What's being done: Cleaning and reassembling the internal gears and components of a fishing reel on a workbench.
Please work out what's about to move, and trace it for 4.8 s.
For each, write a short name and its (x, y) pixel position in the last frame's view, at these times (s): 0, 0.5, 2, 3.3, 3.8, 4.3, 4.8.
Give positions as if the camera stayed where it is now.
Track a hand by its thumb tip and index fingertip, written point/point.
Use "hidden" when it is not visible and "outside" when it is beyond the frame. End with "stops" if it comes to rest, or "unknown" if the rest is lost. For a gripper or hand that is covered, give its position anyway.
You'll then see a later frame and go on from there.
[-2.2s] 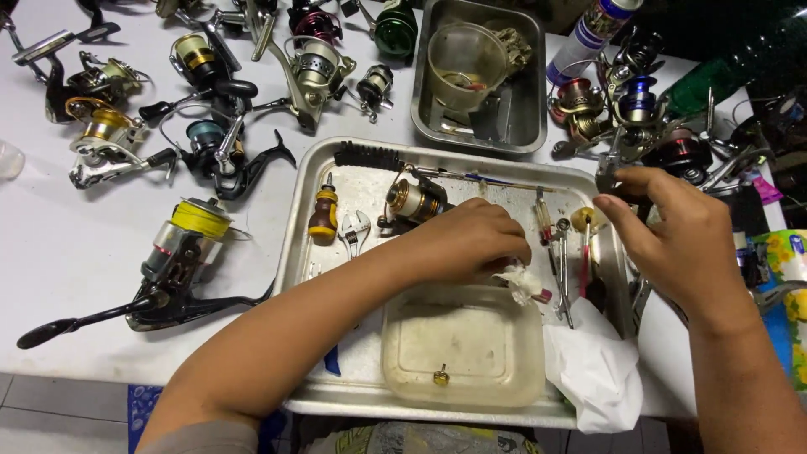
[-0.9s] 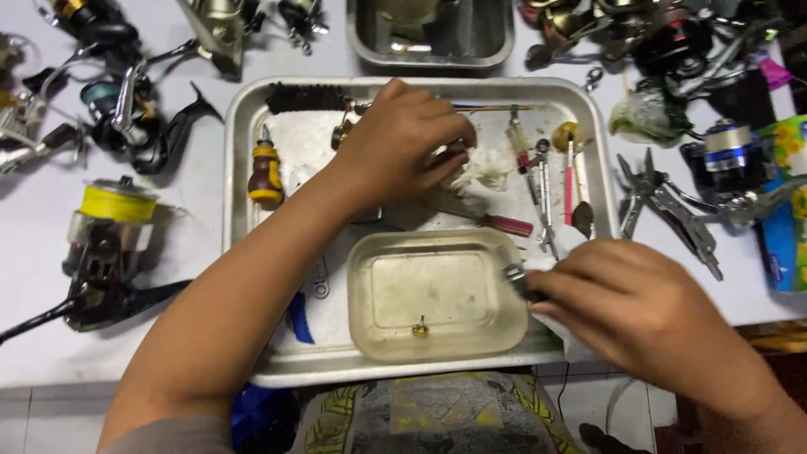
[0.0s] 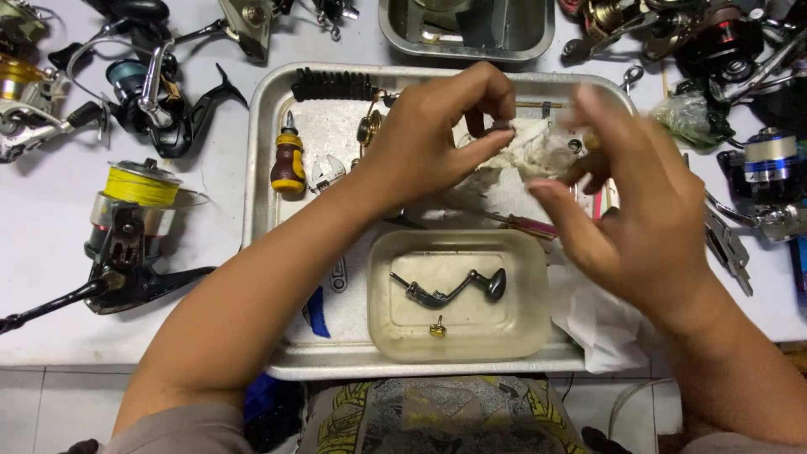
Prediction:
black reel body with gold bail: (409, 153) (409, 153) (563, 67) (468, 99) (475, 99) (481, 99) (471, 115)
gold spool with white line: (372, 130) hidden (564, 16) (498, 90) (510, 79) (511, 83) (502, 93)
round drag knob: (364, 129) hidden outside (533, 78) (537, 65) (535, 72) (536, 81)
crumpled stained rag: (530, 149) (560, 190) (554, 211) stops
left hand: (512, 138)/(503, 120) (483, 94)/(493, 55) (486, 84)/outside (487, 107)/(484, 89) (500, 105)/(491, 67) (497, 103)/(490, 84) (482, 96)/(477, 112)
right hand: (532, 183)/(580, 97) (566, 205)/(534, 152) (520, 81)/outside (544, 84)/(529, 62) (542, 76)/(538, 55) (538, 70)/(535, 56) (536, 79)/(533, 71)

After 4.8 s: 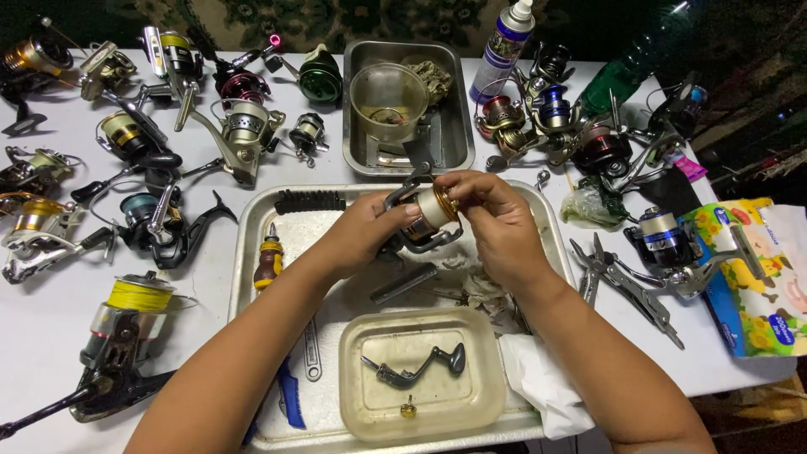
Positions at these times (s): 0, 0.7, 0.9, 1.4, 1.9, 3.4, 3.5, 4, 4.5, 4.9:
left hand: (420, 209)/(421, 219) (421, 206)/(423, 220) (419, 207)/(435, 231) (427, 211)/(419, 193) (425, 208)/(421, 203) (428, 211)/(427, 218) (437, 211)/(436, 204) (434, 214)/(429, 228) (438, 214)/(429, 205) (437, 208)/(424, 222)
right hand: (456, 197)/(451, 192) (458, 197)/(447, 173) (461, 201)/(449, 203) (455, 194)/(448, 182) (455, 194)/(453, 185) (469, 190)/(460, 178) (465, 192)/(458, 186) (464, 197)/(462, 202) (465, 198)/(461, 189) (469, 187)/(463, 177)

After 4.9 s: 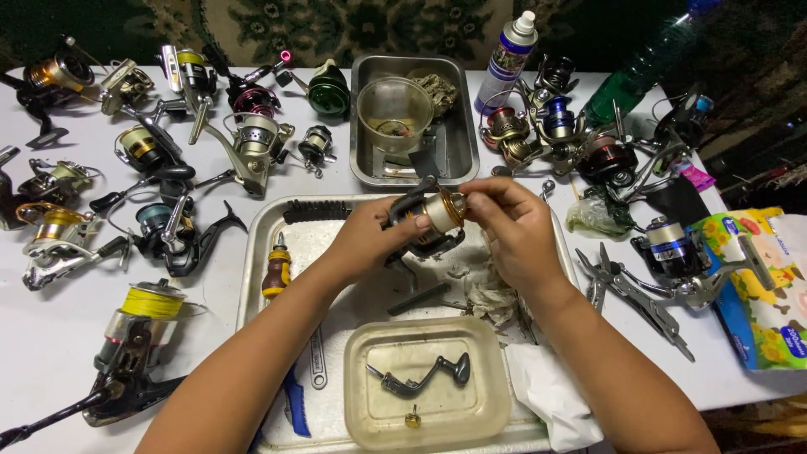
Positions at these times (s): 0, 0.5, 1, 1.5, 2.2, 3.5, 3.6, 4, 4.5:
black reel body with gold bail: (411, 230) (416, 235) (413, 230) (409, 221) (413, 219) (415, 231) (414, 221) (396, 218) (396, 216)
gold spool with white line: (443, 212) (445, 219) (441, 218) (439, 207) (446, 207) (449, 217) (447, 204) (421, 199) (421, 200)
round drag knob: (459, 203) (463, 214) (459, 213) (453, 199) (463, 204) (469, 215) (465, 200) (437, 186) (436, 194)
left hand: (441, 219)/(428, 232) (439, 220)/(421, 240) (433, 222)/(420, 233) (436, 223)/(422, 205) (444, 217)/(432, 200) (445, 228)/(439, 208) (440, 223)/(428, 202) (409, 200)/(409, 215) (418, 205)/(410, 204)
right hand: (472, 197)/(466, 188) (467, 208)/(461, 204) (463, 206)/(456, 202) (460, 205)/(457, 196) (467, 194)/(463, 189) (477, 194)/(468, 182) (470, 192)/(467, 186) (440, 191)/(425, 178) (442, 190)/(440, 184)

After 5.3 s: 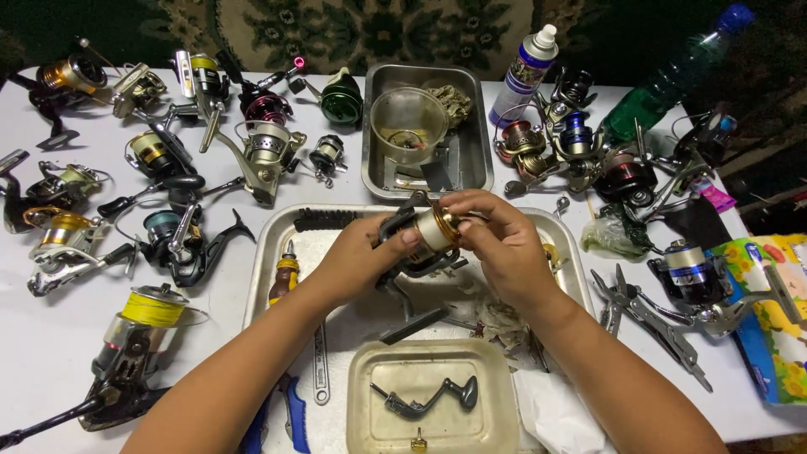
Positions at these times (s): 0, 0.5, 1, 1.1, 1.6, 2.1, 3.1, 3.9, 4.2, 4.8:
left hand: (427, 223)/(410, 248) (431, 225)/(410, 253) (433, 236)/(417, 249) (434, 241)/(418, 241) (431, 239)/(420, 226) (429, 236)/(416, 255) (427, 232)/(409, 245) (431, 236)/(422, 236) (429, 237)/(423, 228) (435, 241)/(424, 223)

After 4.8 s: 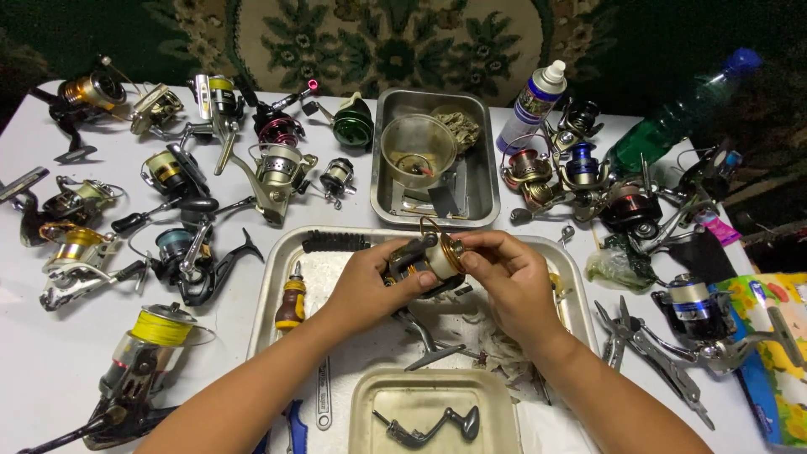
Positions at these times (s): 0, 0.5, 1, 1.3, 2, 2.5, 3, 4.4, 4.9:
black reel body with gold bail: (416, 269) (420, 270) (417, 274) (415, 274) (423, 283) (421, 279) (426, 273) (407, 264) (381, 221)
gold spool with white line: (443, 257) (446, 260) (446, 262) (446, 263) (451, 272) (449, 265) (452, 258) (501, 234) (435, 309)
round drag knob: (458, 250) (462, 255) (462, 256) (462, 255) (468, 268) (464, 259) (467, 249) (534, 226) (432, 302)
left hand: (442, 274)/(431, 253) (447, 281)/(435, 250) (438, 277)/(432, 261) (444, 284)/(431, 250) (439, 282)/(437, 266) (443, 274)/(436, 271) (441, 284)/(435, 261) (423, 268)/(422, 235) (375, 222)/(380, 194)
right hand: (463, 253)/(462, 239) (465, 259)/(467, 242) (469, 254)/(464, 243) (466, 258)/(467, 245) (471, 267)/(458, 250) (467, 267)/(466, 247) (471, 253)/(467, 235) (526, 234)/(528, 198) (438, 321)/(433, 288)

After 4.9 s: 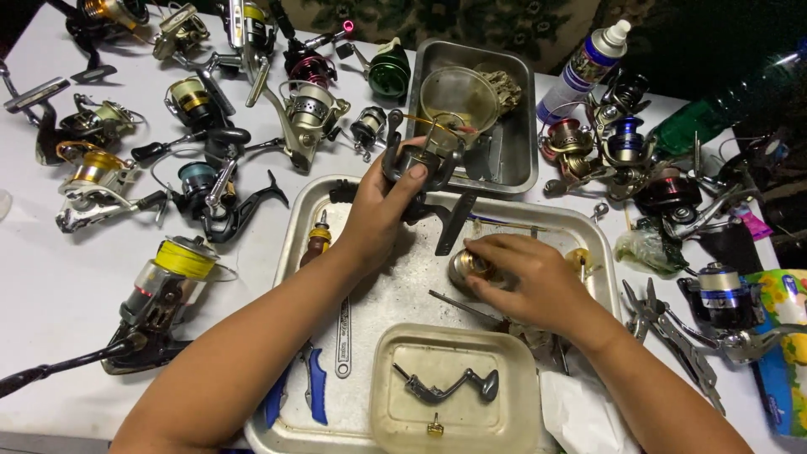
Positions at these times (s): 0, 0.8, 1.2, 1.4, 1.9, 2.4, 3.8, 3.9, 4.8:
black reel body with gold bail: (426, 170) (474, 210) (495, 333) (477, 391) (467, 400) stops
gold spool with white line: (469, 269) (468, 273) (468, 273) (468, 273) (472, 270) (469, 264) (470, 249) (471, 249) (433, 223)
round drag knob: (465, 262) (471, 268) (471, 268) (471, 268) (475, 267) (472, 262) (542, 223) stops
left hand: (423, 169)/(425, 142) (447, 241)/(461, 158) (448, 224)/(466, 218) (472, 284)/(490, 233) (465, 291)/(482, 251) (466, 290)/(477, 247) (464, 273)/(479, 226) (462, 274)/(477, 228) (438, 247)/(433, 205)
right hand: (470, 282)/(468, 248) (532, 240)/(514, 216) (569, 361)/(546, 342) (530, 409)/(507, 388) (513, 416)/(489, 392) (510, 387)/(507, 356) (556, 223)/(541, 215) (559, 223)/(543, 214) (561, 220)/(543, 197)

